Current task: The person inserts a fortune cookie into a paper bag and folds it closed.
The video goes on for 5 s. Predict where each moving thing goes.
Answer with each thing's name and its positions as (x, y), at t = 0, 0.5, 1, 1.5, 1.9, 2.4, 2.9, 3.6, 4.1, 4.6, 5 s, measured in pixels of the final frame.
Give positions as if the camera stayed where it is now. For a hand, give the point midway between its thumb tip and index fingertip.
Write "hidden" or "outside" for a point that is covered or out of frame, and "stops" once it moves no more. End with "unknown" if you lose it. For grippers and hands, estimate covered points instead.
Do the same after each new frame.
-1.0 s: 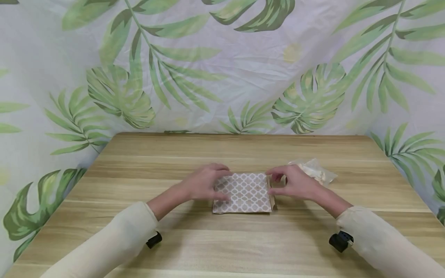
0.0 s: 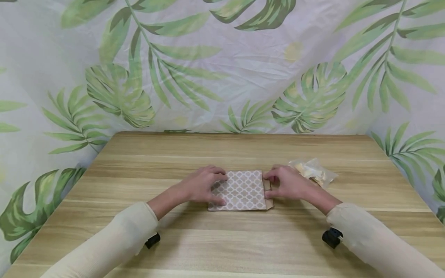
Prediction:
right hand: (255, 186) (253, 187) (253, 189) (253, 189) (253, 189) (251, 187) (249, 185) (249, 178) stops

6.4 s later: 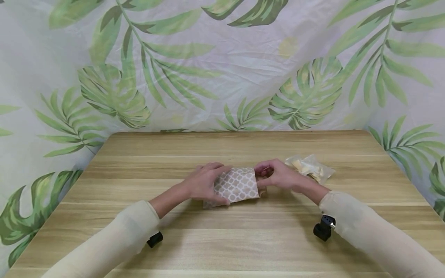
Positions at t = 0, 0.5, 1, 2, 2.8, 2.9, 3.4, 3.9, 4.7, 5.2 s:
right hand: (245, 178) (245, 180) (247, 182) (251, 179) (275, 171) (277, 171) (282, 172) (290, 167) (286, 166) (285, 165)

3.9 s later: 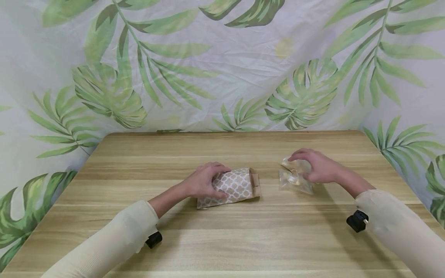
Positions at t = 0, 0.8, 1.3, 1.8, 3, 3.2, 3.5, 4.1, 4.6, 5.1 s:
wrapped fortune cookie: (294, 165) (293, 164) (294, 165) (293, 165) (281, 165) (279, 167) (277, 167) (272, 173) (268, 177) (264, 180)
right hand: (287, 167) (283, 166) (282, 165) (282, 167) (270, 166) (269, 167) (268, 168) (263, 173) (260, 177) (258, 181)

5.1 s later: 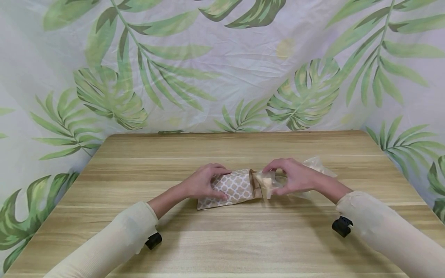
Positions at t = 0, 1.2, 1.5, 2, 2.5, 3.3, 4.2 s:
wrapped fortune cookie: (265, 182) (259, 181) (258, 183) (258, 185) (258, 184) stops
right hand: (259, 182) (252, 178) (250, 181) (250, 187) (254, 184) (250, 183) (246, 183)

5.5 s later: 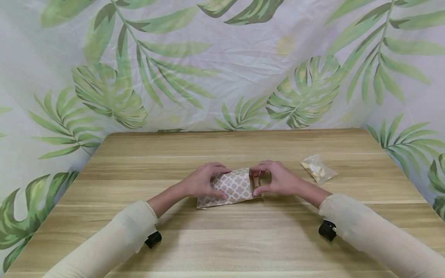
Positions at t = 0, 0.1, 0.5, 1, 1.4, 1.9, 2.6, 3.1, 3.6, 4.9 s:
wrapped fortune cookie: hidden hidden hidden hidden (294, 188) (294, 188) (291, 184) (284, 184) (283, 185) (281, 188)
right hand: (243, 181) (243, 181) (242, 183) (243, 180) (257, 175) (271, 176) (274, 177) (273, 175) (279, 184) (275, 185)

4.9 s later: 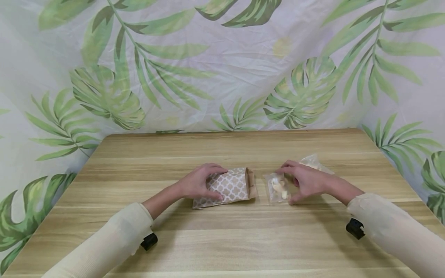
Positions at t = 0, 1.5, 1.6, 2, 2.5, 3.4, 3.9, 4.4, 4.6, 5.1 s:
wrapped fortune cookie: (279, 188) (272, 186) (271, 185) (268, 182) (267, 182) (265, 183) (264, 183) (262, 183) (261, 182) (258, 183)
right hand: (272, 185) (269, 182) (269, 182) (267, 180) (265, 180) (262, 181) (261, 181) (259, 181) (258, 181) (256, 180)

